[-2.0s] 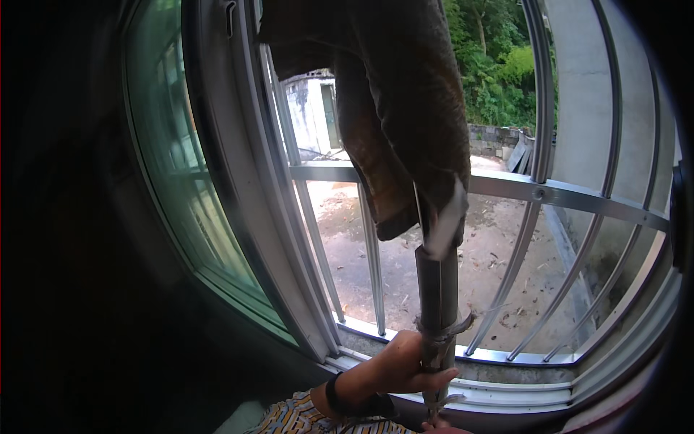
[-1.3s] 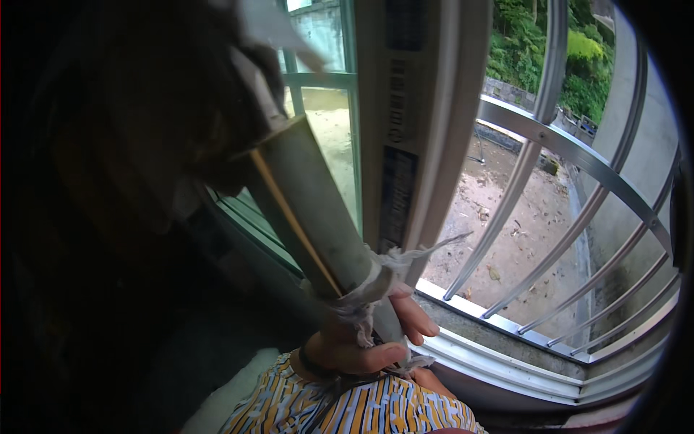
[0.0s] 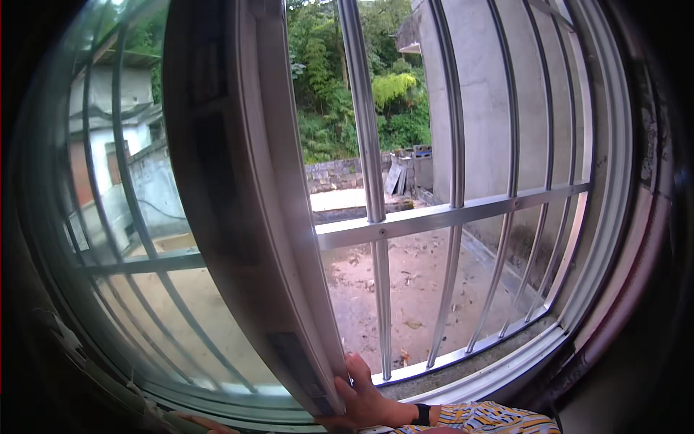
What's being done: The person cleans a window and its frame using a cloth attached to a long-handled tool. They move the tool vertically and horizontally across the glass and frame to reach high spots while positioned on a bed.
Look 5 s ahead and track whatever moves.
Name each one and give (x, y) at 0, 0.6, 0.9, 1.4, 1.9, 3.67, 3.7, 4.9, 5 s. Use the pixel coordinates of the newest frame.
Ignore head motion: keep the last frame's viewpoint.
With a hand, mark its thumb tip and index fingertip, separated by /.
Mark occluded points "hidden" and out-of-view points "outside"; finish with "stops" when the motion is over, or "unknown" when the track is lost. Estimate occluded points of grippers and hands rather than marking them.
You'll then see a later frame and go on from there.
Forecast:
metal pole with bamboo splint: (103, 380) (140, 350) (152, 354) (134, 378) (112, 385) hidden hidden (63, 335) (66, 335)
gray towel with yellow stripes: hidden (55, 165) (79, 154) (33, 199) (28, 258) hidden hidden hidden hidden
green-tinted sliding window panel: (136, 222) (119, 175) (138, 155) (117, 179) (144, 220) (186, 257) (186, 255) (203, 273) (206, 274)
left hand: (213, 431)/(195, 414) (200, 417)/(183, 389) (200, 427)/(190, 406) outside/(186, 426) (169, 433)/(151, 412) (104, 382)/(98, 365) (104, 381)/(98, 365) (98, 374)/(93, 354) (102, 376)/(97, 357)
right hand: (320, 416)/(333, 379) (314, 402)/(351, 379) (328, 396)/(367, 370) (324, 397)/(360, 374) (336, 400)/(374, 368) (316, 377)/(357, 376) (315, 376)/(356, 375) (328, 377)/(379, 371) (329, 373)/(378, 369)

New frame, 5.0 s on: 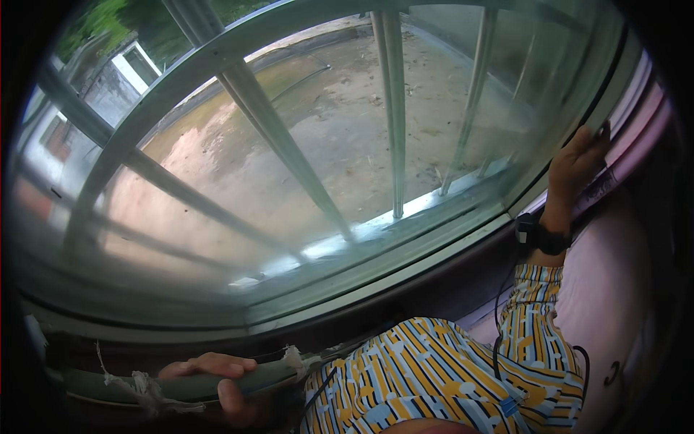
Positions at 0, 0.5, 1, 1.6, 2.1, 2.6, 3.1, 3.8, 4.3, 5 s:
metal pole with bamboo splint: (108, 387) (190, 379) (267, 387) (223, 380) (191, 367) (191, 390) (212, 406) (223, 379) (212, 351) (201, 318)
gray towel with yellow stripes: hidden hidden hidden hidden (98, 287) hidden hidden hidden hidden (63, 247)
green-tinted sliding window panel: (304, 65) (376, 73) (385, 60) (433, 69) (437, 148) (491, 134) (494, 219) (573, 143) (583, 60) (616, 86)
left hand: (220, 383)/(178, 354) (278, 366)/(242, 343) (305, 375)/(275, 363) (291, 373)/(268, 357) (270, 368)/(237, 344) (267, 380)/(241, 364) (276, 388)/(250, 377) (255, 370)/(241, 360) (271, 325)/(251, 309) (289, 337)/(271, 324)
right hand: (584, 125)/(603, 121) (584, 131)/(586, 130) (595, 144)/(602, 140) (593, 138)/(608, 143) (349, 269)/(396, 231) (335, 256)/(348, 227) (338, 289)/(336, 282) (476, 196)/(526, 160) (491, 147)/(527, 121) (501, 141)/(532, 133)

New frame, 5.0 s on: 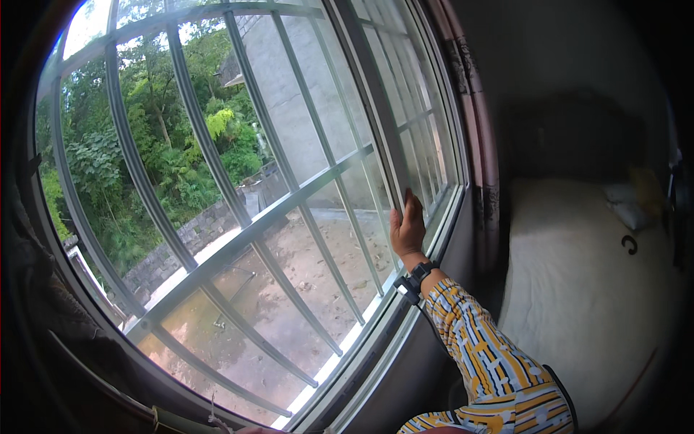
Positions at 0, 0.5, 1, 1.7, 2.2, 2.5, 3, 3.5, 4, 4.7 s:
metal pole with bamboo splint: (184, 424) outside (222, 432) (256, 404) (292, 322) (343, 283) (365, 201) (276, 245) (235, 380) (394, 294)
gray towel with yellow stripes: (49, 282) (53, 279) (62, 263) (136, 186) (187, 138) (239, 109) (338, 78) (281, 84) (135, 246) (279, 259)
green-tinted sliding window panel: (418, 109) (406, 109) (395, 102) (418, 110) (428, 102) stops
left hand: outside/(266, 428) outside outside/(279, 431) (330, 424)/(302, 408) (353, 360)/(328, 344) (384, 316)/(364, 304) (410, 227)/(383, 225) (374, 268)/(347, 251) (344, 373)/(310, 365) (408, 360)/(371, 352)
right hand: (390, 212)/(404, 190) (398, 207)/(408, 188) (398, 203)/(405, 182) (397, 181)/(398, 171) (388, 367)/(382, 332) (411, 396)/(407, 390) (406, 392)/(408, 395) (419, 401)/(429, 399) (428, 426)/(433, 424) (433, 420)/(439, 417)

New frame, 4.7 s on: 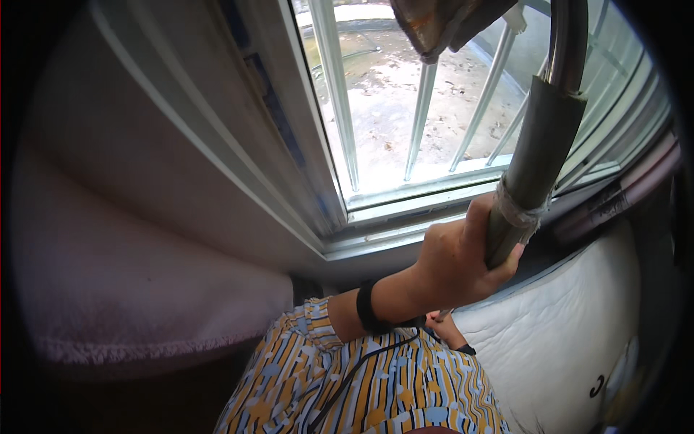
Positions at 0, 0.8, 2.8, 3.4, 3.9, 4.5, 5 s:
metal pole with bamboo splint: (534, 168) (422, 156) (443, 86) (533, 195) (568, 210) (552, 236) (486, 264)
gray towel with yellow stripes: (445, 24) outside hidden hidden hidden hidden outside
left hand: (512, 250)/(496, 196) (491, 248)/(464, 222) (517, 259)/(507, 229) (583, 293)/(585, 280) (595, 319)/(602, 293) (574, 314)/(589, 282) (514, 318)/(526, 289)
right hand: (422, 318)/(428, 321) (429, 310)/(432, 312) (447, 315)/(453, 319) (483, 334)/(485, 333) (497, 324)/(498, 322) (487, 319)/(490, 307) (463, 325)/(469, 309)

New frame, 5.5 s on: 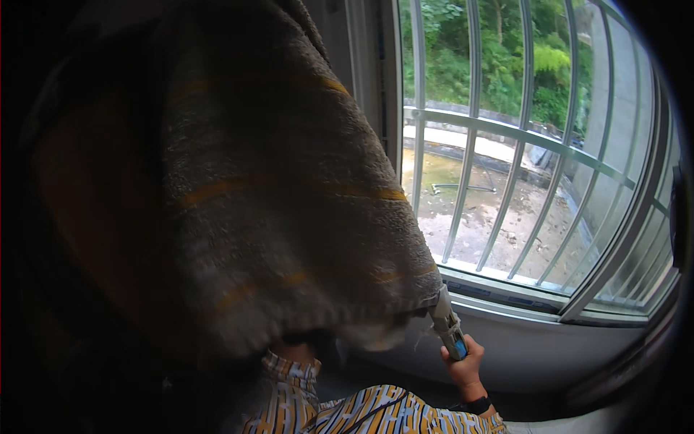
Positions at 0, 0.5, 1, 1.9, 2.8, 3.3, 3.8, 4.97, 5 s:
metal pole with bamboo splint: (441, 309) (435, 305) (440, 327) (449, 349) (441, 349) (447, 338) (482, 342) (509, 226) (508, 215)
gray towel with yellow stripes: (287, 190) (308, 218) (300, 266) (275, 275) (255, 269) (293, 221) (374, 156) (457, 42) (453, 35)
left hand: (346, 280)/(338, 258) (279, 278)/(271, 261) (264, 282)/(262, 265) (214, 264)/(212, 257) (218, 268)/(210, 255) (374, 261)/(340, 247) (488, 219)/(446, 203) (512, 221)/(526, 246) (511, 210)/(526, 236)
right hand: (443, 348)/(453, 346) (462, 352)/(467, 348) (481, 353)/(486, 352) (538, 357)/(540, 353) (547, 370)/(552, 366) (499, 391)/(510, 385) (472, 419)/(481, 413) (454, 410)/(456, 411) (449, 416)/(451, 418)

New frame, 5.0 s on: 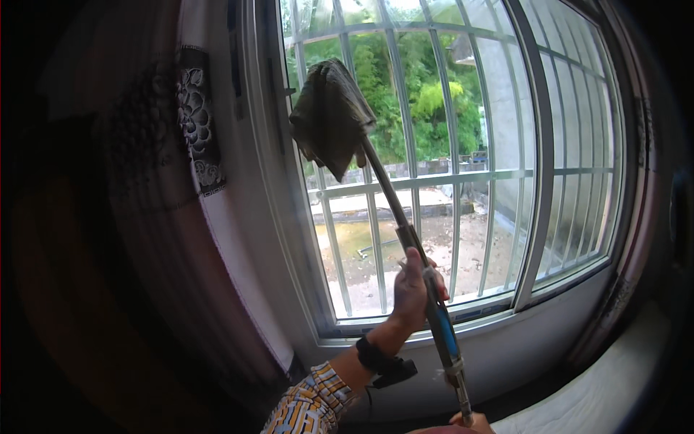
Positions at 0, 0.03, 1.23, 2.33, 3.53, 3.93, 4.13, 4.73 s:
metal pole with bamboo splint: (415, 255) (411, 247) (354, 142) (420, 171) (466, 153) (513, 174) (488, 196) (412, 161)
gray towel with yellow stripes: (331, 117) (327, 111) outside (369, 5) outside (503, 13) (496, 32) outside
left hand: (408, 250)/(433, 265) (403, 242)/(429, 257) (367, 143)/(328, 107) (437, 184)/(402, 139) (473, 140)/(444, 97) (519, 162)/(503, 117) (501, 212)/(489, 161) (421, 147)/(388, 108)
right hand: (447, 423)/(451, 424) (447, 429)/(451, 431) (408, 367)/(419, 375) (442, 381)/(435, 398) (469, 346)/(454, 370) (483, 355)/(464, 380) (460, 390)/(446, 406) (451, 344)/(440, 366)

